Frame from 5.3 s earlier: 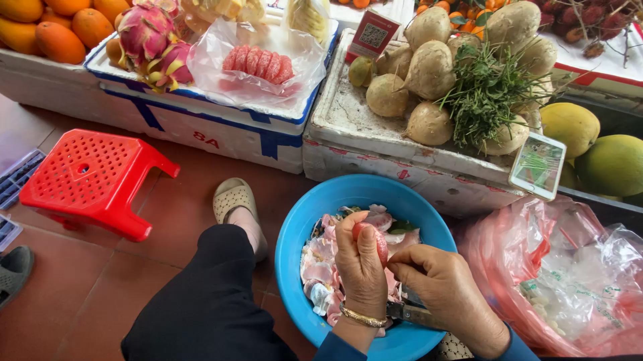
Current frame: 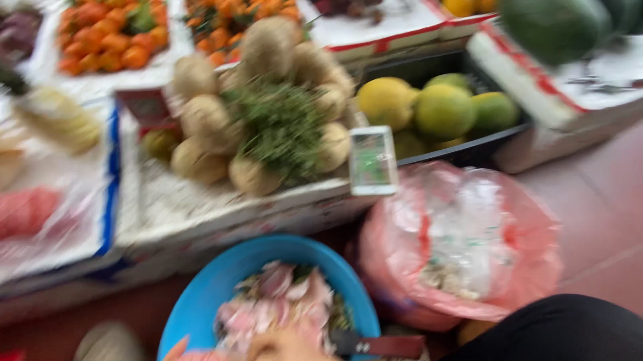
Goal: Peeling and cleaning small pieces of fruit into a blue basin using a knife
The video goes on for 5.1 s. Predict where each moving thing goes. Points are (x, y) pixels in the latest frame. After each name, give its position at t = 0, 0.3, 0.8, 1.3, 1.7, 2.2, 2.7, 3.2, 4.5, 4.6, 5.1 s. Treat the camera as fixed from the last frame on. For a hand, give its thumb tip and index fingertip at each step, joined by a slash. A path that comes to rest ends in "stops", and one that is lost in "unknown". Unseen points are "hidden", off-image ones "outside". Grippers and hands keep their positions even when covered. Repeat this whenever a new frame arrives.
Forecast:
right hand: (267, 352)/(266, 351) outside outside outside outside outside outside (283, 329)/(283, 313) (295, 334)/(279, 288) (301, 327)/(299, 319) outside

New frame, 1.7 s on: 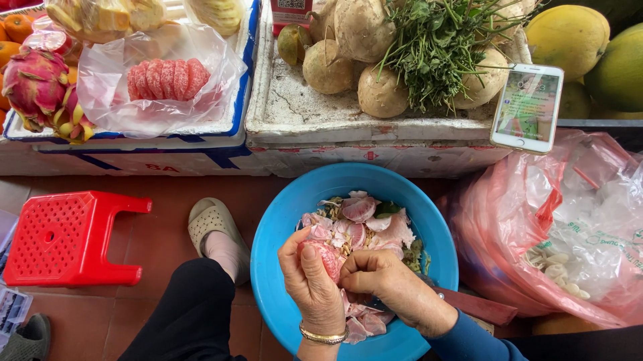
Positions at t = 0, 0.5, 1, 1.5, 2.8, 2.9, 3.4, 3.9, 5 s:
pink pomelo segment: (325, 259) (320, 261) (306, 261) (320, 257) (324, 268) (324, 271) (302, 278) (308, 294) (311, 263)
knife with dark brown wooden handle: (383, 319) (383, 319) (383, 319) (383, 319) (383, 319) (383, 319) (388, 311) (409, 314) (361, 341)
left hand: (305, 250)/(309, 233) (289, 242)/(310, 234) (277, 237)/(300, 233) (287, 238)/(313, 219) (303, 239)/(330, 233) (300, 241)/(327, 235) (276, 251)/(306, 241) (284, 260)/(318, 251) (268, 251)/(300, 228)
right hand: (341, 283)/(347, 288) (346, 292)/(345, 292) (351, 289)/(350, 286) (374, 250)/(377, 235) (398, 256)/(392, 208) (396, 253)/(394, 246) (403, 310)/(372, 290) (417, 303)/(396, 240) (327, 267)/(322, 240)

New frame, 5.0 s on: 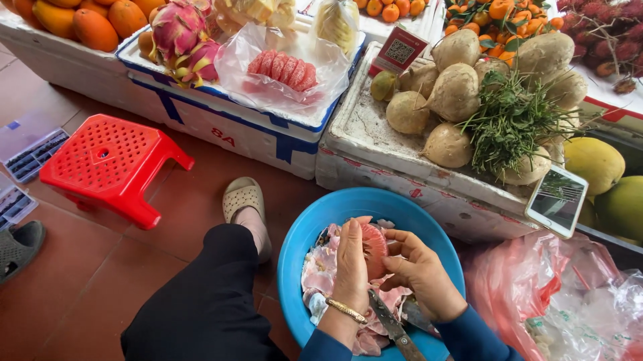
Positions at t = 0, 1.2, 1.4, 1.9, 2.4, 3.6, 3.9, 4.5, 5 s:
pink pomelo segment: (373, 250) (398, 235) (400, 165) (337, 59) (259, 52) hidden hidden hidden hidden
clear plastic bag: (280, 72) (280, 72) (280, 72) (295, 82) (279, 80) (278, 88) (276, 90) (283, 83) (272, 65)
left hand: (352, 224)/(372, 219) (332, 249)/(328, 224) (295, 162)/(300, 156) (238, 53)/(224, 9) (205, 32)/(195, 4) (200, 32)/(181, 8) (201, 30)/(180, 5) (212, 36)/(184, 8) (327, 55)/(330, 22)
right hand: (383, 259)/(380, 237) (411, 237)/(399, 210) (412, 168)/(401, 147) (347, 49)/(337, 46) (264, 39)/(259, 39) (231, 55)/(233, 61) (227, 56)/(236, 56) (269, 56)/(261, 52) (459, 325)/(459, 309)

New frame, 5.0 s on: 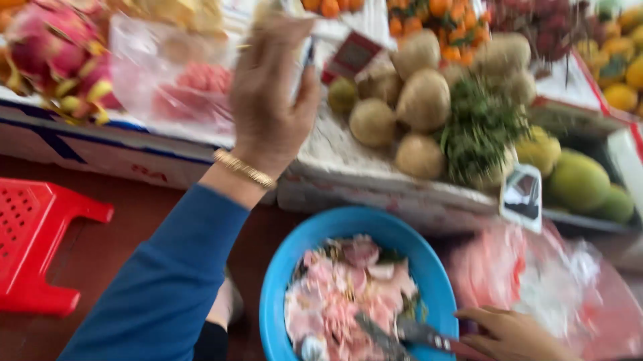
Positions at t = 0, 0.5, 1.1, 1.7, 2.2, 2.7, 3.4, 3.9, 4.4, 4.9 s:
pink pomelo segment with membrane: hidden hidden hidden hidden hidden (355, 269) (398, 300) (424, 308) (405, 336) (399, 312)
knife with dark brown wooden handle: (383, 338) (387, 334) (378, 337) (389, 338) (391, 349) (433, 334) outside outside outside outside
left hand: (306, 78)/(310, 36) (372, 255)/(374, 255) (374, 275)/(350, 265) (344, 277)/(351, 271) (350, 278)/(341, 277) (348, 272)/(345, 271) (383, 302)/(378, 299) (406, 308)/(400, 308) (384, 297)/(399, 341) (384, 284)/(388, 287)
right hand: (464, 337)/(458, 317) outside/(387, 332) outside/(372, 338) outside/(383, 334) outside/(385, 341) (427, 321)/(410, 316) outside/(472, 360) outside/(476, 328) outside/(452, 326) outside/(431, 338)

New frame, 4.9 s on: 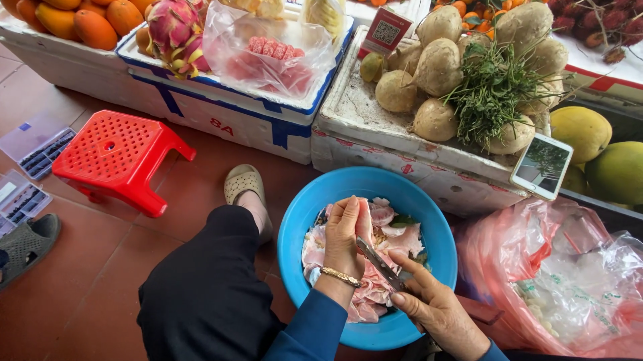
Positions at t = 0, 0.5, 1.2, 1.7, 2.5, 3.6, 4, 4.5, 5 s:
pink pomelo segment with membrane: (364, 223) (379, 230) (377, 230) (406, 244) (395, 258) (398, 262) (408, 248) (375, 227) (383, 232)
knife with dark brown wooden handle: (390, 276) (392, 271) (396, 273) (400, 255) (407, 260) (454, 258) (451, 256) (399, 297) (410, 283)
left hand: (354, 198)/(359, 203) (369, 206)/(373, 220) (376, 208)/(379, 228) (393, 217)/(385, 236) (404, 226)/(407, 228) (419, 250)/(411, 241) (423, 250)/(413, 242) (365, 203)/(385, 208) (368, 209)/(394, 218)
right hand: (395, 294)/(391, 252) (395, 288)/(396, 243) (401, 296)/(410, 245) (403, 282)/(417, 231) (418, 276)/(410, 241) (463, 251)/(434, 233) (451, 242)/(432, 230) (385, 282)/(389, 281) (397, 235)/(393, 233)

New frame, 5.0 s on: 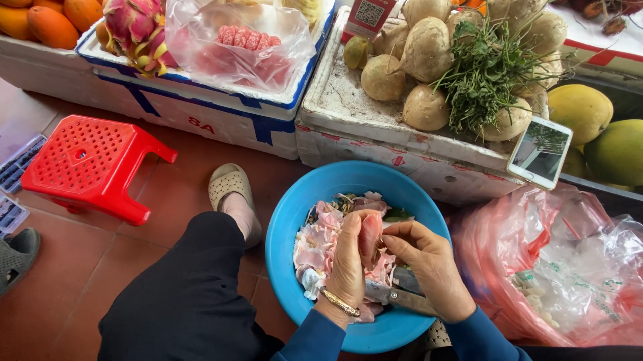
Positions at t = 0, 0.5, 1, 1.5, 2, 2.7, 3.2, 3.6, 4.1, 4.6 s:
pink pomelo segment with membrane: (371, 237) (379, 238) (383, 235) (382, 239) (363, 226) (362, 236) (364, 239) (375, 243) (369, 241) (379, 226)
left hand: (352, 214)/(381, 222) (365, 218)/(392, 221) (378, 223)/(389, 213) (378, 224)/(390, 223) (357, 221)/(362, 208) (346, 216)/(363, 205) (348, 213)/(358, 209) (379, 221)/(385, 224) (364, 218)/(379, 216) (376, 228)/(362, 218)
right hand: (386, 238)/(382, 236) (391, 242)/(390, 241) (396, 241)/(397, 245) (399, 241)/(403, 250) (371, 248)/(375, 253) (386, 261)/(390, 264) (372, 254)/(377, 251) (406, 241)/(410, 241) (385, 260)/(407, 269) (395, 239)/(395, 236)

